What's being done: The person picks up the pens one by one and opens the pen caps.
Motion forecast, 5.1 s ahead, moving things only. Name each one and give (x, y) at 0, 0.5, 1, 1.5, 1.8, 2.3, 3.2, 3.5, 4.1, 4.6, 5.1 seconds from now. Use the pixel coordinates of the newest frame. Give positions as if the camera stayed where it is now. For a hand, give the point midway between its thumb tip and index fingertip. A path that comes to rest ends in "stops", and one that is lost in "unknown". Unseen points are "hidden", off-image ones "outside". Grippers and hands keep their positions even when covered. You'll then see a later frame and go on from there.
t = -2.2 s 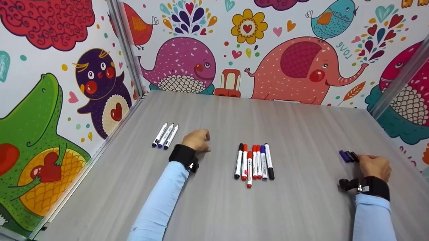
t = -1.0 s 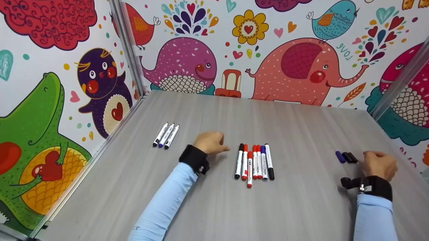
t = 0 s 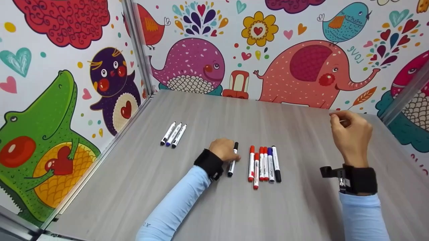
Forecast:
white marker with black ends: (233, 161) (239, 139) (260, 133) (264, 134) (266, 136) (267, 135) (270, 138) (270, 138) (268, 136) (265, 132) (265, 132)
black marker cap: (236, 145) (246, 133) (270, 128) (278, 130) (280, 132) (280, 130) (284, 132) (285, 131) (277, 133) (276, 127) (276, 127)
left hand: (234, 159) (240, 144) (263, 140) (265, 143) (266, 145) (267, 144) (273, 146) (272, 147) (269, 147) (267, 143) (266, 143)
right hand: (334, 115) (313, 119) (296, 123) (271, 139) (271, 142) (271, 140) (273, 142) (275, 141) (282, 134) (279, 132) (278, 132)

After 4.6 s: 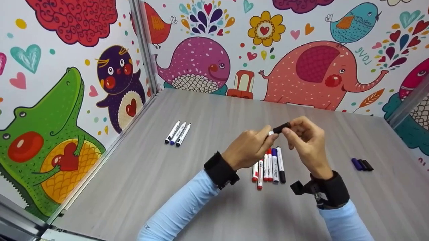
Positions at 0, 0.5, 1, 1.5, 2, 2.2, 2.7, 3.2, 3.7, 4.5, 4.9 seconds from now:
white marker with black ends: (271, 133) (271, 133) (272, 133) (263, 126) (213, 120) (203, 126) (196, 129) (189, 128) (185, 136) stops
black marker cap: (282, 128) (281, 128) (286, 125) (293, 123) (290, 125) (288, 125) (285, 127) (280, 128) (294, 124) (381, 152) (375, 165)
left hand: (272, 144) (272, 143) (272, 143) (261, 136) (210, 129) (200, 132) (191, 133) (187, 128) (207, 129) (222, 146) (222, 146)
right hand: (285, 133) (284, 132) (289, 129) (296, 127) (294, 128) (292, 129) (289, 130) (284, 132) (298, 125) (378, 157) (380, 171)

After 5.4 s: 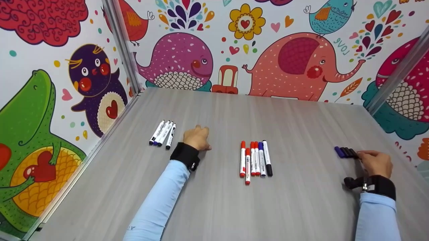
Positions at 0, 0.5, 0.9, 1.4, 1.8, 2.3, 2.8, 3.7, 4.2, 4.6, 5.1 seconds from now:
white marker with red ends: (243, 159) (243, 159) (243, 160) (233, 158) (222, 161) (231, 133) (245, 127) (257, 133) (256, 133) (258, 136) (259, 137)
red marker cap: (243, 144) (243, 144) (243, 144) (234, 144) (235, 136) (237, 127) (255, 124) (270, 129) (270, 127) (273, 129) (274, 130)
left hand: (209, 145) (229, 148) (242, 158) (231, 148) (226, 155) (231, 138) (245, 132) (255, 140) (258, 138) (260, 141) (261, 143)
right hand: (361, 155) (368, 139) (349, 117) (333, 112) (328, 111) (310, 115) (284, 121) (261, 137) (261, 138) stops

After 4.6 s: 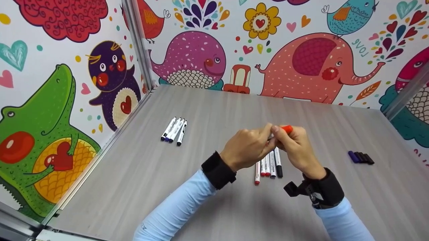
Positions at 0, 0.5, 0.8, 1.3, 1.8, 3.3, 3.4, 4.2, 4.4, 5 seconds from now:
white marker with red ends: (271, 135) (272, 137) (273, 137) (274, 136) (274, 135) (269, 130) (269, 130) (254, 123) (244, 125) (212, 130)
red marker cap: (287, 129) (288, 130) (287, 131) (290, 130) (289, 129) (281, 124) (281, 124) (303, 115) (302, 115) (296, 117)
left hand: (272, 142) (273, 143) (274, 144) (275, 145) (276, 144) (271, 140) (271, 140) (250, 133) (240, 135) (209, 135)
right hand: (273, 139) (276, 140) (276, 141) (279, 141) (279, 140) (280, 130) (281, 129) (302, 120) (300, 121) (295, 122)

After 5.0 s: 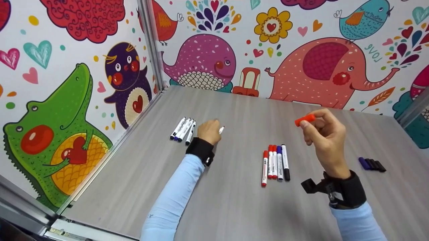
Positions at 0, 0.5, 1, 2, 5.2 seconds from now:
white marker with red ends: (221, 131) (207, 128) (200, 140) hidden (200, 137)
red marker cap: (305, 120) (301, 121) (298, 122) (293, 124) (384, 165)
left hand: (217, 136) (205, 131) (200, 135) (197, 134) (257, 154)
right hand: (303, 124) (301, 126) (297, 127) (292, 129) (398, 158)

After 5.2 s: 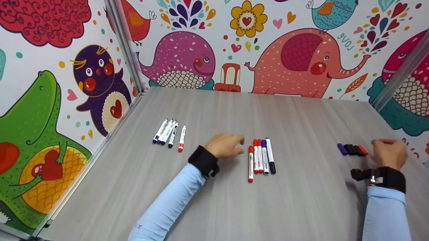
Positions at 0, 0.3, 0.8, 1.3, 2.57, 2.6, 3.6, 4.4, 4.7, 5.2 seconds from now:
white marker with red cap: (251, 164) (251, 165) (238, 164) (233, 144) (258, 131) (258, 131) (262, 132) stops
left hand: (242, 151) (252, 161) (239, 157) (230, 151) (263, 135) (263, 136) (261, 140) (264, 139) (268, 133) (263, 141)
right hand: (374, 141) (369, 122) (359, 109) (337, 107) (267, 137) (267, 136) (266, 139) (270, 136) (270, 134) (272, 138)

